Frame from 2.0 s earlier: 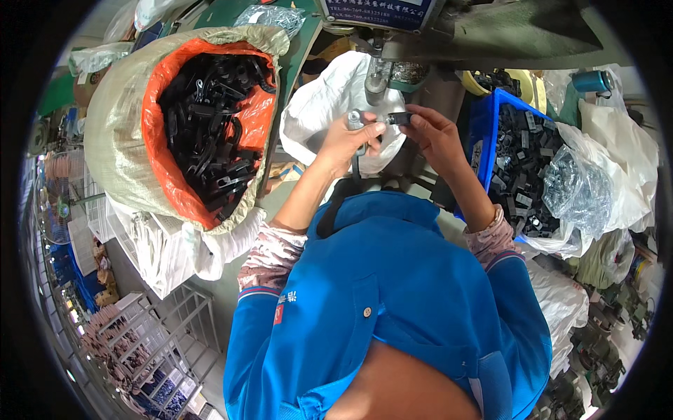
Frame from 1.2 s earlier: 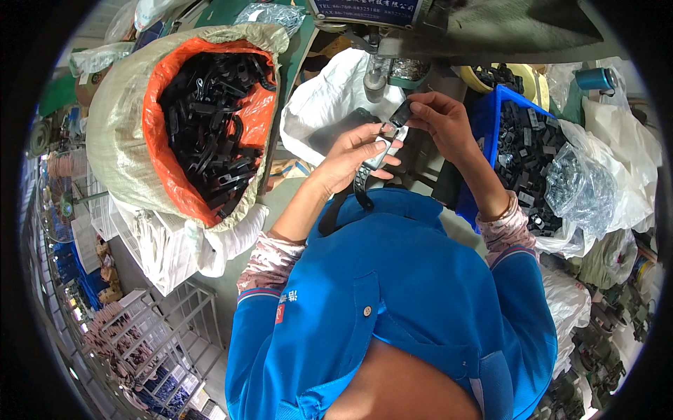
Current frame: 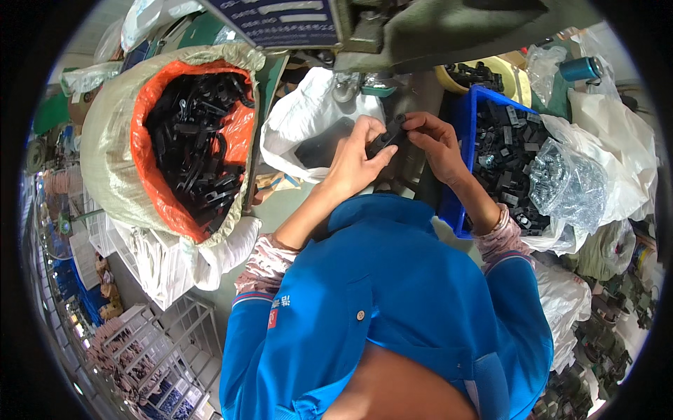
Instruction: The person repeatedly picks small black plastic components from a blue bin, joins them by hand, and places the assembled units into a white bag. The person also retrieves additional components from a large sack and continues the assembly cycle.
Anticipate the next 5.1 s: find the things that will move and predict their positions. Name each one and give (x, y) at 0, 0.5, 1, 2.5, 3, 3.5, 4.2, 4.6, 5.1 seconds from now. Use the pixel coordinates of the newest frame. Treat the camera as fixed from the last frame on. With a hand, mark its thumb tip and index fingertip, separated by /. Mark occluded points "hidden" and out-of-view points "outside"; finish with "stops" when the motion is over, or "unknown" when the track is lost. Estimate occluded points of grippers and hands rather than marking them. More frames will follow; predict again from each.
black plastic strap: (376, 145) (369, 145) (365, 144) (334, 123) (337, 117) (338, 95) (339, 84) stops
black plastic buckle: (396, 127) (398, 132) (388, 130) (337, 112) hidden hidden hidden hidden hidden
small black plastic end cap: hidden hidden hidden (357, 108) (363, 107) (361, 90) (372, 82) (373, 86) (360, 84)
left hand: (390, 149)/(381, 131) (395, 145)/(379, 149) (386, 146)/(371, 155) (329, 135)/(328, 117) (323, 126)/(331, 103) (324, 102)/(315, 93) stops
right hand: (410, 136)/(404, 128) (489, 57)/(492, 55) (477, 57)/(483, 55) (370, 113)/(367, 100) (361, 113)/(358, 98) (362, 98)/(358, 83) (365, 91)/(365, 80) (377, 81)/(373, 74) (387, 83)/(384, 66)

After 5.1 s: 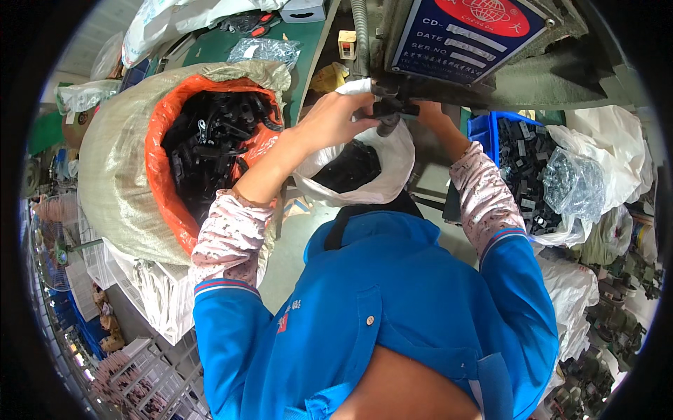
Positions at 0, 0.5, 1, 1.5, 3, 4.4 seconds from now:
black plastic strap: (381, 107) (370, 125) (344, 152) hidden hidden hidden
small black plastic end cap: (410, 108) (392, 127) hidden hidden hidden hidden
black plastic strap: hidden hidden hidden (301, 147) (461, 168) (387, 173)
left hand: (374, 124)/(368, 112) (354, 132)/(344, 110) (208, 116)/(210, 99) (320, 164)/(314, 149) (481, 171)/(478, 160) (410, 174)/(405, 170)
right hand: (411, 105)/(407, 88) (420, 93)/(423, 80) (418, 108)/(416, 106) (387, 107)/(388, 110) (507, 153)/(505, 147) (436, 170)/(427, 158)

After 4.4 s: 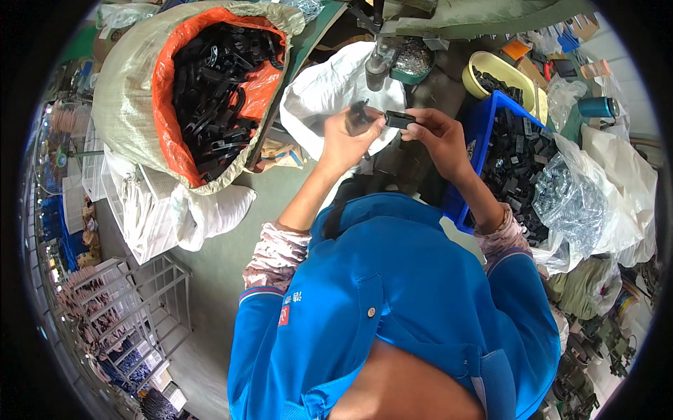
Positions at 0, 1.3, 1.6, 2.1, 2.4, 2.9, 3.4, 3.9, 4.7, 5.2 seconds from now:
black plastic strap: (359, 118) (383, 159) (391, 154) (406, 128) (388, 122) (384, 100) (365, 87) (361, 65) (369, 54) (365, 57)
black plastic buckle: (400, 120) (414, 121) (418, 123) (428, 121) (409, 116) (401, 93) hidden hidden hidden hidden
small black plastic end cap: hidden hidden hidden hidden hidden (443, 78) (404, 79) (389, 66) (405, 65) (407, 65)
left hand: (382, 124)/(378, 120) (399, 145)/(405, 128) (411, 141)/(413, 126) (422, 131)/(410, 126) (406, 125)/(392, 127) (393, 111)/(380, 112) (364, 102)/(354, 96) (347, 78)/(349, 67) (365, 68)/(357, 56) (354, 70)/(357, 60)
right hand: (411, 127)/(406, 115) (426, 115)/(423, 109) (429, 118)/(428, 115) (444, 123)/(437, 117) (486, 80)/(485, 75) (456, 86)/(448, 69) (403, 90)/(398, 73) (384, 78)/(385, 59) (398, 72)/(399, 59) (399, 72)/(401, 56)

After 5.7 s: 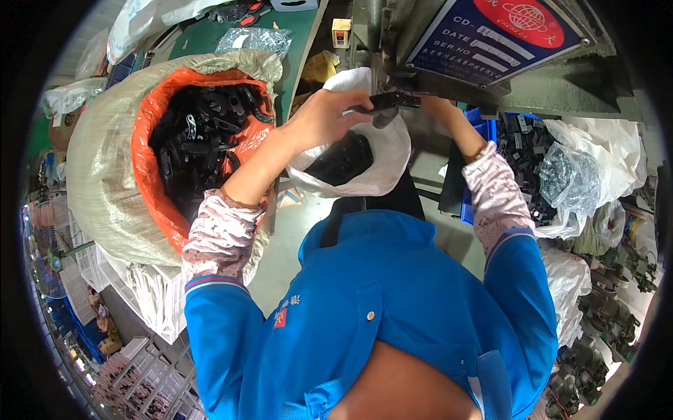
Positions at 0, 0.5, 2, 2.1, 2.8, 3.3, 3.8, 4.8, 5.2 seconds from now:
black plastic strap: hidden hidden (303, 149) (374, 156) (452, 180) (493, 161) (479, 169) (468, 160) (470, 160)
small metal ring: hidden hidden hidden hidden hidden (507, 168) (510, 162) (485, 155) (487, 155)
left hand: (363, 119)/(365, 108) (362, 120)/(365, 106) (327, 163)/(322, 140) (372, 171)/(370, 147) (454, 164)/(461, 156) (506, 172)/(505, 164) (493, 165)/(492, 167) (482, 156)/(480, 152) (483, 154)/(482, 149)
right hand: (417, 83)/(411, 68) (408, 82)/(407, 71) (394, 100)/(391, 100) (405, 137)/(399, 118) (499, 160)/(497, 157) (516, 170)/(509, 167) (512, 170)/(513, 160) (495, 152)/(498, 147) (492, 155)/(496, 148)

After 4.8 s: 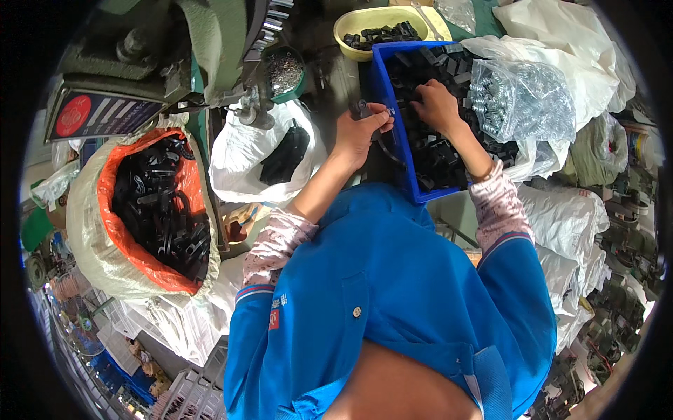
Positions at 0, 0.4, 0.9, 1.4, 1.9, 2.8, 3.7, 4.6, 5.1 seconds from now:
black plastic strap: (370, 124) (369, 121) (359, 112) (323, 123) (309, 156) (328, 177) (320, 151) (296, 131) (292, 133)
small metal ring: (390, 111) (385, 111) (388, 111) (337, 119) (295, 142) hidden hidden hidden hidden
black plastic buckle: hidden hidden (406, 115) (354, 116) (307, 130) (313, 140) (317, 132) (280, 127) hidden
small black plastic end cap: hidden hidden hidden hidden hidden hidden hidden (317, 67) (282, 114)
left hand: (385, 113)/(383, 110) (378, 112)/(378, 107) (380, 115)/(380, 109) (336, 127)/(332, 122) (285, 149)/(294, 145) (320, 169)/(319, 149) (323, 152)/(307, 162) (286, 146)/(276, 156) (263, 156)/(247, 166)
right hand: (417, 102)/(421, 95) (418, 106)/(420, 96) (419, 119)/(410, 109) (368, 116)/(358, 108) (317, 117)/(305, 118) (318, 126)/(314, 123) (340, 99)/(330, 97) (329, 59)/(320, 53) (290, 123)/(276, 112)

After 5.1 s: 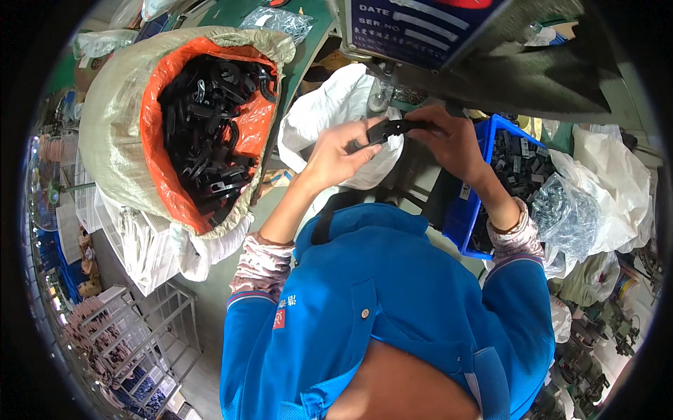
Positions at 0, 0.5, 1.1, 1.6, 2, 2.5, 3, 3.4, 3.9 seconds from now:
black plastic strap: (376, 133) (377, 122) (387, 110) (386, 102) (384, 99) (391, 112) (334, 141) hidden hidden
small black plastic end cap: (413, 125) (395, 111) (408, 107) (407, 98) (401, 99) (387, 103) hidden hidden hidden
black plastic strap: hidden hidden hidden hidden hidden hidden hidden (160, 151) (363, 136)
left hand: (377, 148)/(358, 148) (359, 127)/(354, 116) (369, 112)/(366, 98) (360, 110)/(356, 99) (359, 109)/(357, 96) (347, 127)/(349, 106) (208, 153)/(199, 140) (165, 158)/(159, 146) (318, 163)/(332, 162)
right hand: (416, 136)/(410, 119) (392, 125)/(392, 110) (400, 113)/(402, 95) (410, 104)/(408, 86) (416, 91)/(419, 76) (428, 88)/(431, 77) (428, 91)/(426, 85) (397, 89)/(393, 94) (402, 126)/(404, 122)

